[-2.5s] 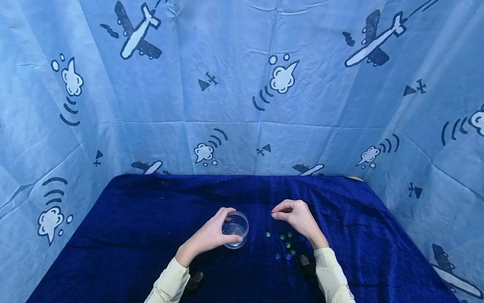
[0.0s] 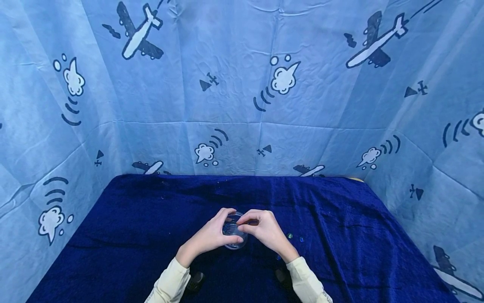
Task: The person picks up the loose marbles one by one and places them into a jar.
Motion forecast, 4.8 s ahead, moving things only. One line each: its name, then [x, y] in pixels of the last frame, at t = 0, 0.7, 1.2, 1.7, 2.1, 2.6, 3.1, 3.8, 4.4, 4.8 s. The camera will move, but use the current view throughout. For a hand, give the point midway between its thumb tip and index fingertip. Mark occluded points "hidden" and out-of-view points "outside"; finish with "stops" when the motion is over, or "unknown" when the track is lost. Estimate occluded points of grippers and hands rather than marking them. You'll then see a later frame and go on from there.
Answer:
right hand: [247, 225] [255, 215] [260, 213] [266, 214] [271, 219] [273, 226] [274, 231] [276, 235] [276, 231] [274, 226]

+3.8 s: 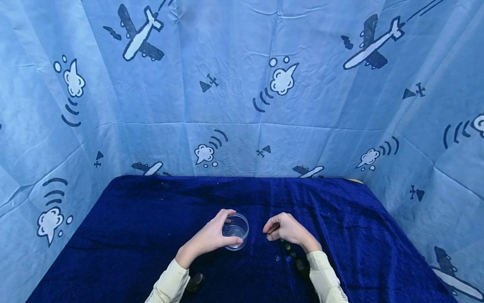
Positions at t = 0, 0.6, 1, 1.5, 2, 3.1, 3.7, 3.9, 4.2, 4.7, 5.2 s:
green glass marble: [268, 236] [267, 232] [264, 227] [259, 223] [254, 222] [243, 227] [241, 227] [241, 227] [239, 234] [234, 246] [234, 246]
right hand: [276, 236] [276, 231] [274, 226] [269, 221] [264, 220] [251, 225] [251, 225] [251, 225] [251, 224] [253, 222] [256, 218]

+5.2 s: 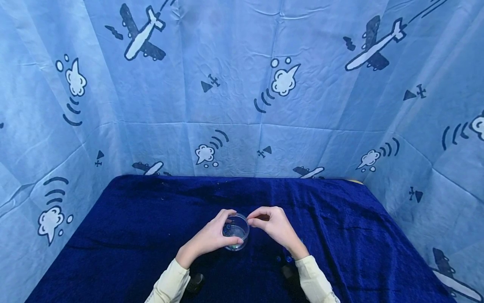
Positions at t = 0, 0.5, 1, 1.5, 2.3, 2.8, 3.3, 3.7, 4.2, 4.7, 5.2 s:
green glass marble: hidden hidden [290, 237] [290, 237] [290, 237] [290, 237] [287, 233] [282, 226] [264, 219] [247, 220] [240, 224]
right hand: [257, 219] [262, 216] [276, 212] [288, 216] [298, 233] [298, 236] [296, 231] [291, 223] [274, 216] [257, 219] [250, 222]

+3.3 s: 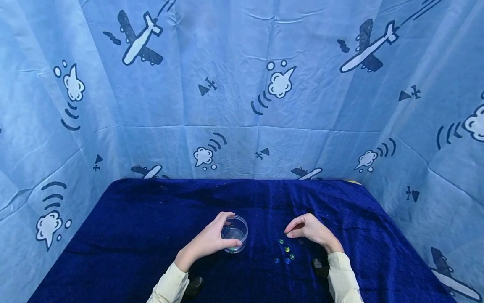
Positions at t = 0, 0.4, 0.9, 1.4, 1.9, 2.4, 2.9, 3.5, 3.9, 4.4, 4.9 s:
green glass marble: [286, 235] [280, 228] [262, 221] [245, 223] [239, 227] [238, 227] [237, 229] [237, 229] [233, 238] [228, 249] [228, 249]
right hand: [295, 233] [290, 225] [272, 219] [255, 222] [249, 225] [248, 225] [247, 227] [247, 227] [247, 225] [252, 220] [263, 215]

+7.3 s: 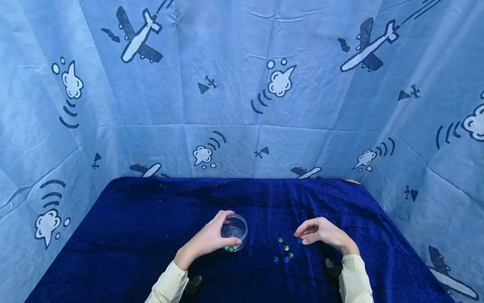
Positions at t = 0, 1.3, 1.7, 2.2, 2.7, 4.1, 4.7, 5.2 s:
blue glass marble: [299, 241] [290, 225] [272, 219] [249, 223] [243, 222] hidden hidden hidden
right hand: [308, 237] [299, 222] [281, 217] [258, 222] [252, 221] [251, 220] [272, 211] [285, 210]

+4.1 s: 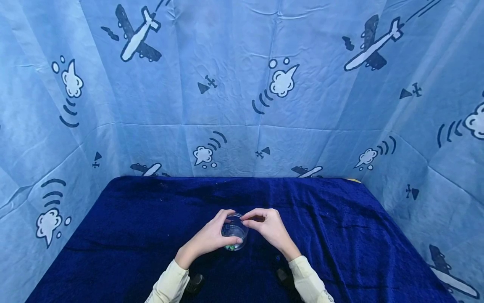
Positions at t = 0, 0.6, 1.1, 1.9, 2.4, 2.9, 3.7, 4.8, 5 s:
green glass marble: [283, 239] [283, 239] [283, 239] [283, 239] [283, 239] [283, 239] [283, 239] [278, 228] [273, 224]
right hand: [251, 219] [272, 210] [286, 209] [291, 216] [291, 223] [291, 227] [291, 237] [288, 226] [282, 223]

